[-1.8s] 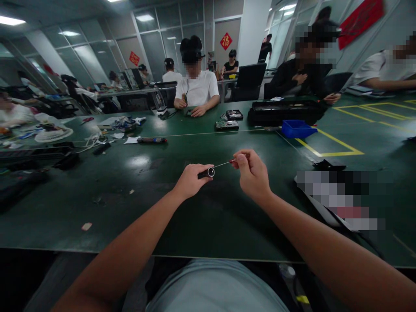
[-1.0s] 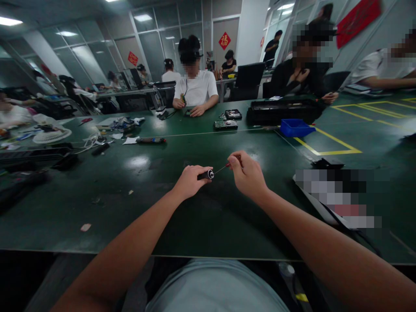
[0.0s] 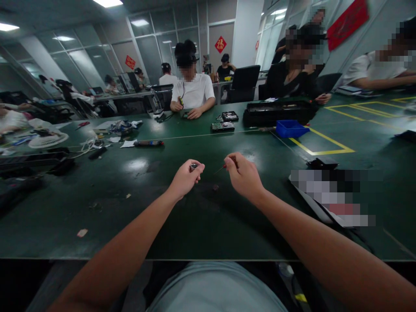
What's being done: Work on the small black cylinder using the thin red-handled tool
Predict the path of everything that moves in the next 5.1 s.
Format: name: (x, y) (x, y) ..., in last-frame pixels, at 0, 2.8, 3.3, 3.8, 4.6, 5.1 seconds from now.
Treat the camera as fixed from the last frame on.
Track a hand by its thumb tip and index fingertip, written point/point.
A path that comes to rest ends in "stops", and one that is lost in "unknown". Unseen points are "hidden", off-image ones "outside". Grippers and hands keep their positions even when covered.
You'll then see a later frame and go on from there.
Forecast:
small black cylinder: hidden hidden hidden (81, 178) (208, 178) (205, 175)

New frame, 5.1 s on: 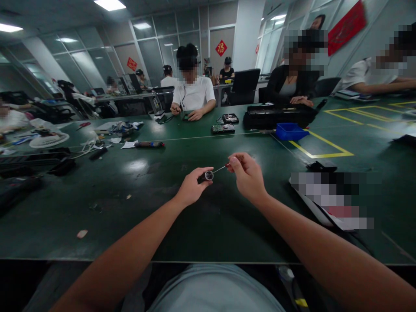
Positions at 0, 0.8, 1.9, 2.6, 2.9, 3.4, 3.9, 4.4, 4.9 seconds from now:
right hand: (232, 158)/(229, 161) (223, 166)/(225, 167) (232, 154)/(230, 162) (226, 160)/(230, 167) (224, 164)/(225, 167) (226, 163)/(223, 163) (228, 162)/(226, 158) (234, 154)/(231, 161) (236, 157)/(232, 161)

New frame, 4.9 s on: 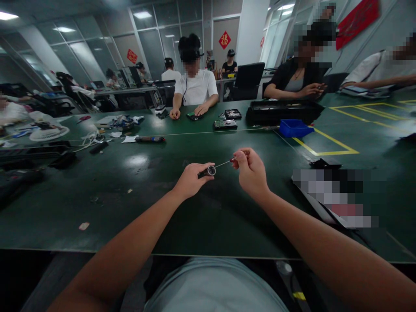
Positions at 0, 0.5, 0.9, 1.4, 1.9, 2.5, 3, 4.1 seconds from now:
left hand: (213, 178)/(215, 164) (211, 176)/(213, 163) (211, 176)/(213, 163) (211, 176)/(213, 164) (210, 177)/(213, 164) (209, 178)/(213, 166) (208, 175)/(210, 164) (221, 174)/(219, 172)
right hand: (239, 152)/(235, 156) (232, 156)/(229, 160) (232, 156)/(229, 159) (229, 158)/(226, 160) (231, 157)/(228, 160) (230, 157)/(228, 161) (231, 156)/(229, 160) (235, 154)/(232, 157)

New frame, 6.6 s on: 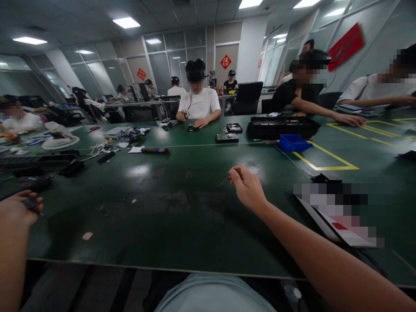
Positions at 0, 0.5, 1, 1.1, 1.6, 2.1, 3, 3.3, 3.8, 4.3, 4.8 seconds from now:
small black cylinder: (31, 205) (31, 205) (97, 181) (118, 176) (190, 171) (205, 181) stops
left hand: (30, 200)/(27, 197) (31, 201)/(27, 197) (105, 177)/(104, 169) (118, 173)/(118, 165) (190, 171)/(195, 164) (207, 186)/(212, 177) (209, 187)/(212, 175) stops
right hand: (232, 171)/(229, 175) (231, 171)/(229, 175) (231, 171)/(229, 175) (231, 171)/(229, 175) (228, 173)/(226, 173) (229, 172)/(228, 175) (225, 175)/(228, 179) (223, 177)/(229, 181) (226, 175)/(224, 176) (229, 173)/(224, 174) (233, 168)/(229, 171)

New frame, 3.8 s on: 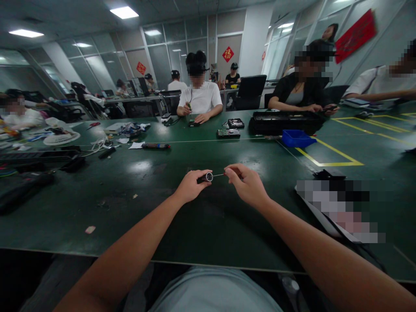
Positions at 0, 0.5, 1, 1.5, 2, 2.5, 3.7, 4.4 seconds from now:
right hand: (227, 171)/(224, 172) (230, 169)/(224, 169) (234, 163)/(230, 167) (237, 161)/(234, 167) (232, 166)/(229, 168) (228, 170)/(229, 173) (231, 168)/(226, 169) (237, 161)/(234, 167)

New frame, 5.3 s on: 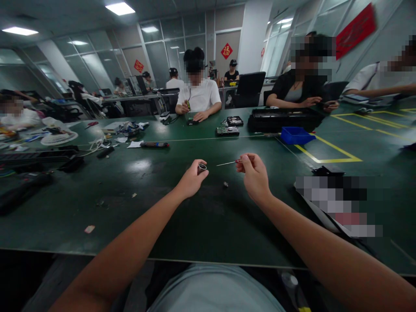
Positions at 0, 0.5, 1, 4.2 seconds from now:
small black cylinder: (202, 168) (220, 182) (206, 177) hidden
left hand: (208, 172)/(207, 166) (224, 186)/(225, 182) (214, 179)/(216, 181) unknown

